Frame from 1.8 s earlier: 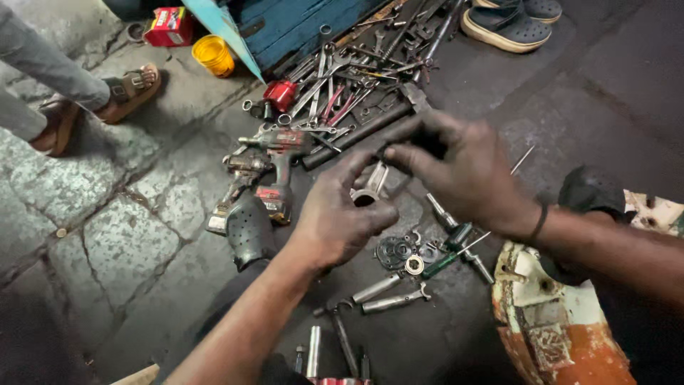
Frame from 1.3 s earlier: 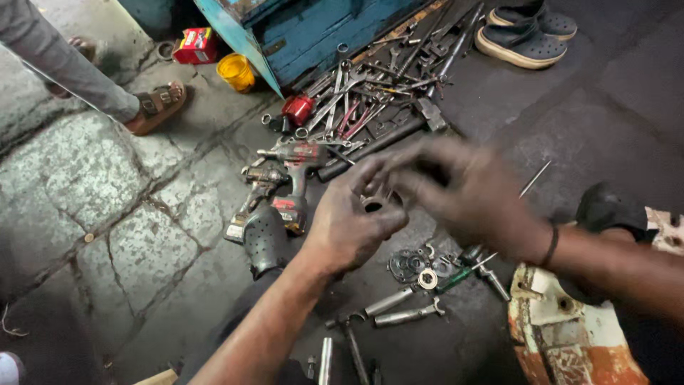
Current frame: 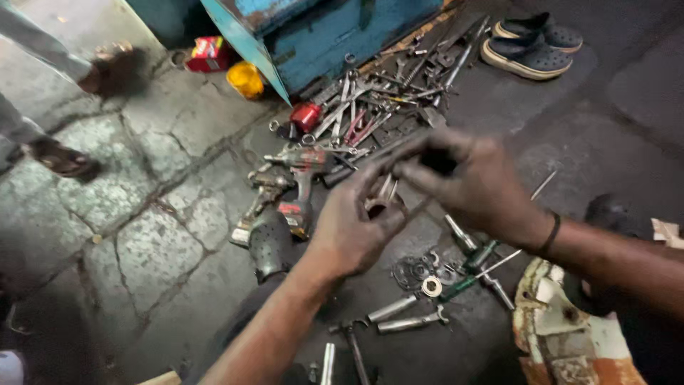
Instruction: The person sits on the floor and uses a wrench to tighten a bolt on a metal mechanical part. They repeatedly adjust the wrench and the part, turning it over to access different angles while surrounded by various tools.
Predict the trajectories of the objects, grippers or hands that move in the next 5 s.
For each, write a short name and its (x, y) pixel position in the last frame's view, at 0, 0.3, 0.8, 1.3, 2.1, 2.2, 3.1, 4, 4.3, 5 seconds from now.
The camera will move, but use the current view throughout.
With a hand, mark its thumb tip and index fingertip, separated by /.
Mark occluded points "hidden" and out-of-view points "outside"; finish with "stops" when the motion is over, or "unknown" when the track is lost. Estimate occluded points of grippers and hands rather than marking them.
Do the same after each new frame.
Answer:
silver metal connecting rod: (386, 190) (388, 192) (377, 209) (381, 200) (393, 191) (393, 193) (396, 200) (404, 202) (394, 194) (389, 202)
small dark piece of sandpaper: (393, 165) (394, 163) hidden hidden (431, 124) (428, 126) (399, 159) (396, 153) (433, 125) (419, 140)
left hand: (400, 213)/(402, 162) (406, 212)/(407, 157) (408, 218)/(406, 170) (407, 216)/(403, 167) (407, 213)/(406, 172) (408, 216)/(404, 174) (412, 218)/(420, 183) (414, 216)/(415, 178) (404, 213)/(405, 173) (404, 222)/(405, 180)
right hand: (396, 176)/(392, 163) (405, 172)/(403, 158) (388, 186)/(398, 170) (401, 192)/(394, 182) (439, 132)/(437, 119) (442, 138)/(438, 127) (407, 165)/(412, 154) (403, 157)/(412, 155) (441, 126)/(447, 130) (409, 190)/(413, 183)

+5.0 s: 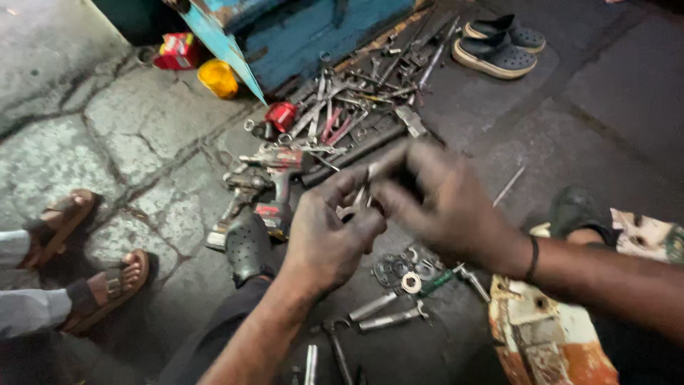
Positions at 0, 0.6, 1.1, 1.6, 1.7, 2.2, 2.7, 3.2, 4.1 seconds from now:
silver metal connecting rod: (361, 199) (358, 183) (365, 196) (367, 186) (365, 197) (357, 192) (362, 180) (350, 162) (376, 184)
small dark piece of sandpaper: (389, 136) (378, 149) (367, 171) (381, 150) (369, 173) (367, 175) (374, 149) (410, 103) (382, 144)
left hand: (376, 218)/(377, 176) (371, 196)/(356, 177) (364, 205)/(353, 180) (361, 205)/(343, 175) (360, 206)/(345, 174) (364, 202)/(343, 174) (361, 201)/(341, 177) (351, 191)/(325, 159) (355, 209)/(365, 191)
right hand: (379, 186)/(383, 179) (390, 158)/(390, 151) (380, 176)/(381, 164) (381, 168)/(385, 163) (376, 172)/(381, 173) (376, 184)/(382, 179) (392, 165)/(386, 152) (429, 105)/(419, 92) (386, 151)/(375, 139)

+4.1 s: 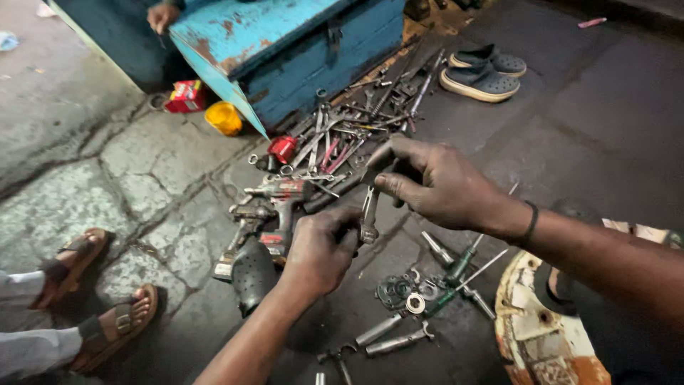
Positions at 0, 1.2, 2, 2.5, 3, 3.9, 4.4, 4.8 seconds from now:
silver metal connecting rod: (370, 211) (364, 209) (356, 206) (359, 216) (340, 192) (341, 195) (346, 206) (346, 218)
small dark piece of sandpaper: (371, 175) (367, 187) (361, 180) (352, 195) (361, 198) (347, 199) (354, 180) (341, 195)
left hand: (352, 235)/(361, 218) (352, 226)/(355, 210) (345, 229)/(364, 210) (367, 223)/(373, 230) (346, 217)/(359, 213) (336, 234)/(352, 216) (328, 239)/(348, 215) (334, 236)/(341, 226)
right hand: (374, 181)/(364, 171) (377, 195)/(374, 182) (375, 195)/(370, 187) (366, 199)/(364, 189) (383, 201)/(375, 186) (353, 191)/(349, 184) (371, 196)/(358, 195) (360, 180)/(351, 171)

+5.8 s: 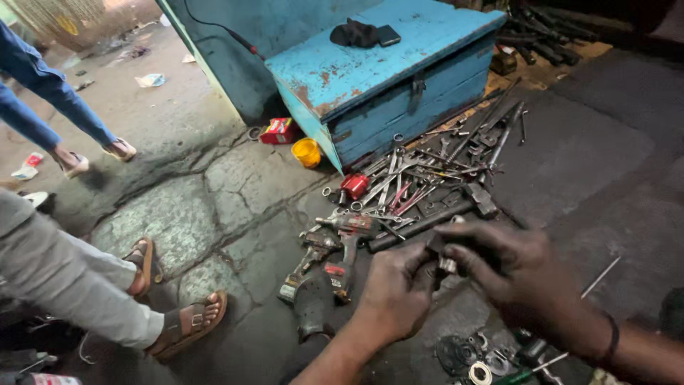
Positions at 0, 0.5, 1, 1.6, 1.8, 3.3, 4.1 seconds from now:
small dark piece of sandpaper: (436, 242) (443, 235) (454, 224) (454, 223) (456, 225) (459, 238) (475, 202)
left hand: (434, 268)/(444, 258) (431, 269)/(424, 249) (431, 278)/(438, 273) (436, 270)/(443, 267) (434, 273)/(440, 267) (431, 281)/(452, 267) (433, 279)/(450, 277)
right hand: (464, 243)/(449, 222) (459, 245)/(448, 226) (454, 241)/(446, 231) (462, 246)/(450, 236) (460, 248)/(445, 238) (470, 238)/(465, 230) (486, 207)/(480, 202)

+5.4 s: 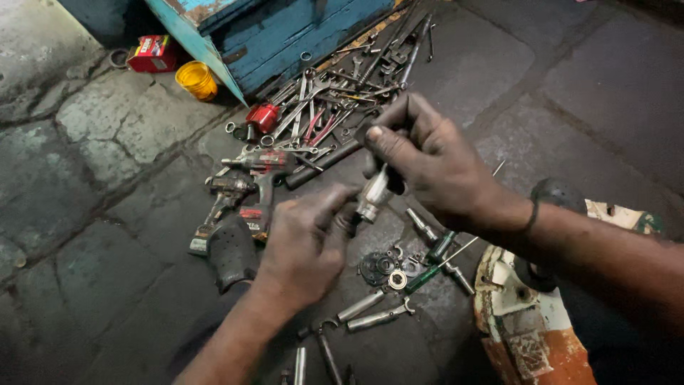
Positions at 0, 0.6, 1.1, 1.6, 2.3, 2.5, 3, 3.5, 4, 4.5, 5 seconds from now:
silver metal connecting rod: (374, 192) (364, 182) (369, 187) (360, 181) (352, 219) (345, 213) (326, 198) (306, 182) (309, 181) (306, 183) (323, 183)
small dark piece of sandpaper: (366, 133) (374, 138) (372, 143) (386, 131) (353, 194) (350, 188) (343, 191) (376, 168) (361, 204) (367, 207) (333, 194)
left hand: (353, 212)/(360, 193) (346, 215)/(362, 203) (355, 220)/(373, 206) (328, 220)/(345, 184) (382, 224)/(371, 186) (386, 208)/(380, 202) (381, 213)/(379, 196) (352, 186)/(351, 191) (356, 191)/(353, 192) (344, 190)/(343, 198) (366, 206)/(362, 197)
right hand: (380, 135)/(380, 137) (385, 144)/(387, 145) (380, 135)/(385, 140) (396, 114)/(374, 126) (359, 178)/(353, 180) (364, 171)/(356, 173) (350, 194)/(351, 167) (386, 150)/(359, 150) (370, 197)/(363, 188) (380, 203)/(361, 190) (354, 181)/(323, 172)

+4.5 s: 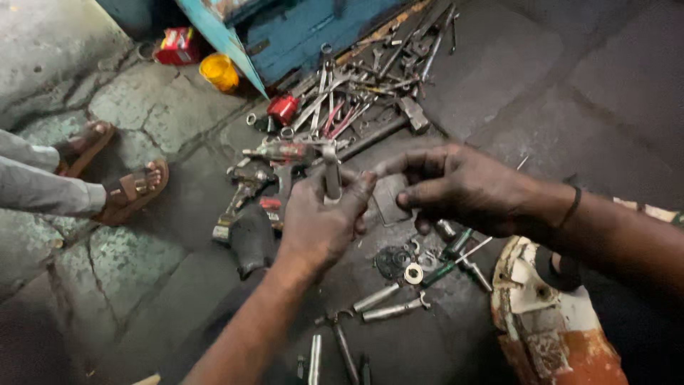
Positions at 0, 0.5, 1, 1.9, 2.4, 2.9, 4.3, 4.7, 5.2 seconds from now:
silver metal connecting rod: (331, 174) (347, 174) (368, 190) (382, 184) (368, 185) (367, 204) (366, 200) (341, 183) (352, 186)
small dark piece of sandpaper: (391, 199) (360, 184) (374, 143) (393, 161) (386, 176) (376, 187) hidden (407, 136) (404, 143)
left hand: (368, 181)/(367, 190) (389, 198)/(385, 189) (403, 209)/(394, 212) (397, 197)/(387, 200) (379, 215)/(371, 207) (387, 235)/(389, 222) (378, 224)/(370, 213) (360, 209)/(340, 212) (354, 206)/(328, 172)
right hand: (405, 195)/(385, 182) (381, 173)/(351, 162) (394, 147)/(384, 137) (396, 158)/(405, 137) (390, 151)/(388, 148) (383, 160)/(383, 152) (371, 160)/(376, 158) (416, 96)/(405, 148) (403, 132)/(405, 157)

